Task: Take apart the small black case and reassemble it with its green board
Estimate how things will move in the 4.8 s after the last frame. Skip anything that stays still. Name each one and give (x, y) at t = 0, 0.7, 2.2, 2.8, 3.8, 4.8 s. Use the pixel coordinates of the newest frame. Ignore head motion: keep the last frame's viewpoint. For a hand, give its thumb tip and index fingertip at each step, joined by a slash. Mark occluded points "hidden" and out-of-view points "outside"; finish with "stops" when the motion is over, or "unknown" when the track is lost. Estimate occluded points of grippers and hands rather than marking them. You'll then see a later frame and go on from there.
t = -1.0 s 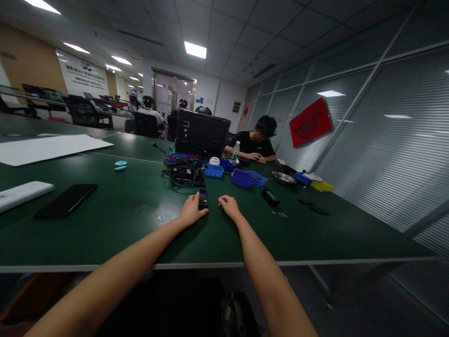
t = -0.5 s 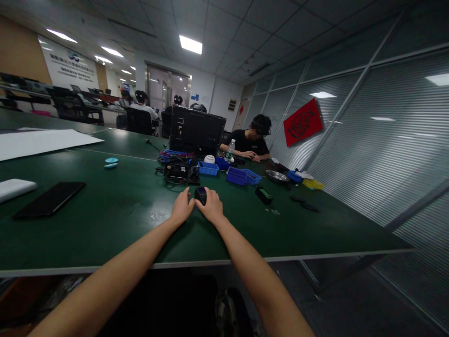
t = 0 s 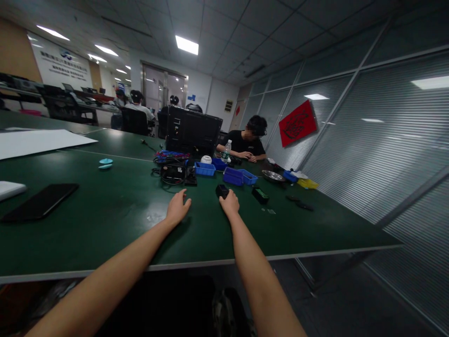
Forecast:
small black case: (222, 191) (231, 191) (203, 204) stops
green circuit board: hidden hidden (235, 192) (235, 192) (231, 191) (225, 195)
left hand: (189, 199)/(186, 190) (190, 202)/(189, 193) (196, 207)/(199, 198) (198, 213)/(201, 196) stops
right hand: (221, 197)/(228, 191) (229, 196)/(237, 195) (213, 205)/(210, 196) (219, 192)/(216, 197) (233, 196)/(236, 194) (228, 200)/(231, 194)

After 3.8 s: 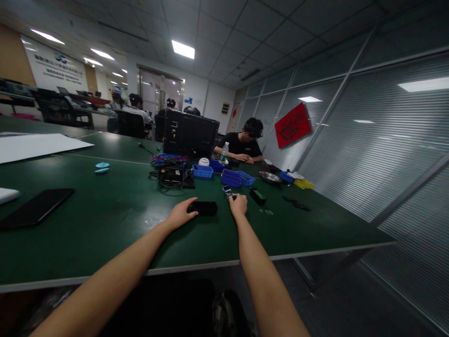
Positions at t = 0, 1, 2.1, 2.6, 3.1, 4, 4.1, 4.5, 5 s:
green circuit board: (229, 193) (223, 197) (227, 184) (207, 194) (207, 196) (205, 201) (205, 201) (204, 201) (203, 204)
right hand: (231, 197)/(234, 196) (226, 202)/(229, 195) (230, 189)/(226, 188) (216, 200)/(214, 192) (214, 202)/(213, 193) (212, 205)/(210, 197) stops

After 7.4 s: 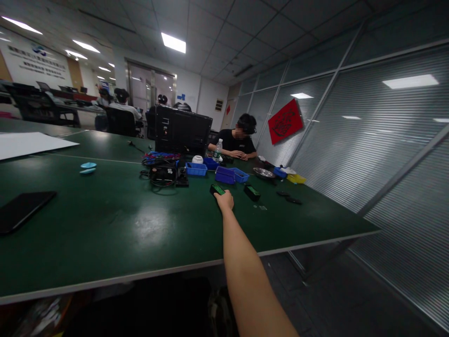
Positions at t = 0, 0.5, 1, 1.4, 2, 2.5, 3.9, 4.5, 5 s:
small black case: (217, 191) (218, 190) (217, 191) (217, 192) (211, 191) (210, 190) (177, 193) (117, 190) (82, 187)
right hand: (215, 193)/(223, 191) (215, 193)/(223, 191) (216, 191)/(224, 190) (221, 190)/(225, 192) (209, 193)/(219, 189) (209, 196)/(214, 190) (199, 195)/(197, 198) stops

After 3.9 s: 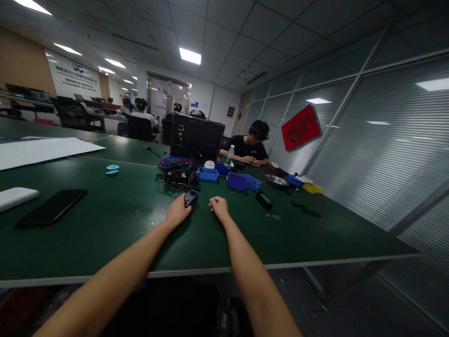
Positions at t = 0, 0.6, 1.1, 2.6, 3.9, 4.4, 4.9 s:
small black case: (190, 198) (138, 191) (109, 187) (199, 201) (208, 199) (208, 198) (221, 198)
left hand: (190, 206)/(186, 194) (140, 198)/(133, 189) (114, 190)/(94, 186) (195, 207)/(198, 198) unknown
right hand: (211, 200)/(210, 203) (214, 200)/(212, 203) (213, 201)/(211, 203) (196, 205)/(201, 197) (209, 204)/(212, 196) (209, 204)/(212, 195) unknown

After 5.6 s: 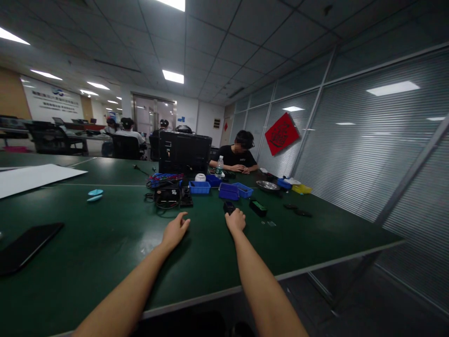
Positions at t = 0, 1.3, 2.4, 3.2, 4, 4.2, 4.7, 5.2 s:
small black case: (229, 209) (204, 213) (204, 214) (199, 227) stops
green circuit board: hidden (230, 210) (230, 210) (223, 208) (216, 214) (216, 215) (217, 213) (201, 214)
left hand: (188, 221)/(187, 214) (189, 221)/(189, 216) (189, 222)/(188, 215) (194, 233)/(193, 216) stops
right hand: (228, 213)/(235, 211) (206, 220)/(205, 213) (207, 222)/(210, 212) (225, 213)/(229, 212) (219, 218)/(222, 212) (218, 220)/(222, 209) (218, 217)/(221, 210) (207, 218)/(205, 209)

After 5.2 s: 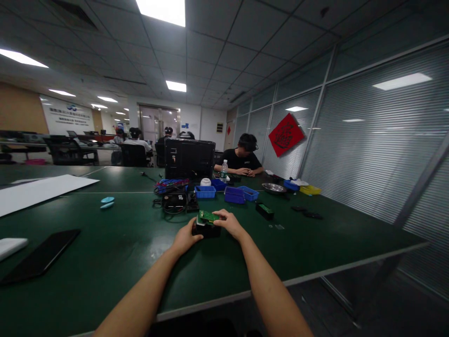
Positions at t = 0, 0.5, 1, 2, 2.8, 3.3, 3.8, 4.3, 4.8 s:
small black case: (206, 230) (207, 230) (206, 230) (229, 217) (216, 218) (215, 221) (195, 224) (165, 223) (97, 227)
green circuit board: (208, 218) (207, 223) (206, 227) (230, 213) hidden hidden hidden hidden hidden
left hand: (201, 237)/(198, 217) (200, 237)/(196, 217) (200, 237)/(197, 216) (197, 233)/(195, 218) (197, 234)/(196, 219) (198, 230)/(196, 219) (200, 230)/(192, 213) (166, 229)/(160, 214) (105, 229)/(89, 220)
right hand: (214, 222)/(212, 213) (213, 226)/(211, 218) (212, 226)/(211, 218) (232, 216)/(235, 216) (219, 223)/(220, 217) (223, 214)/(220, 211) (208, 220)/(206, 223) (217, 219)/(216, 221) (217, 220)/(215, 221)

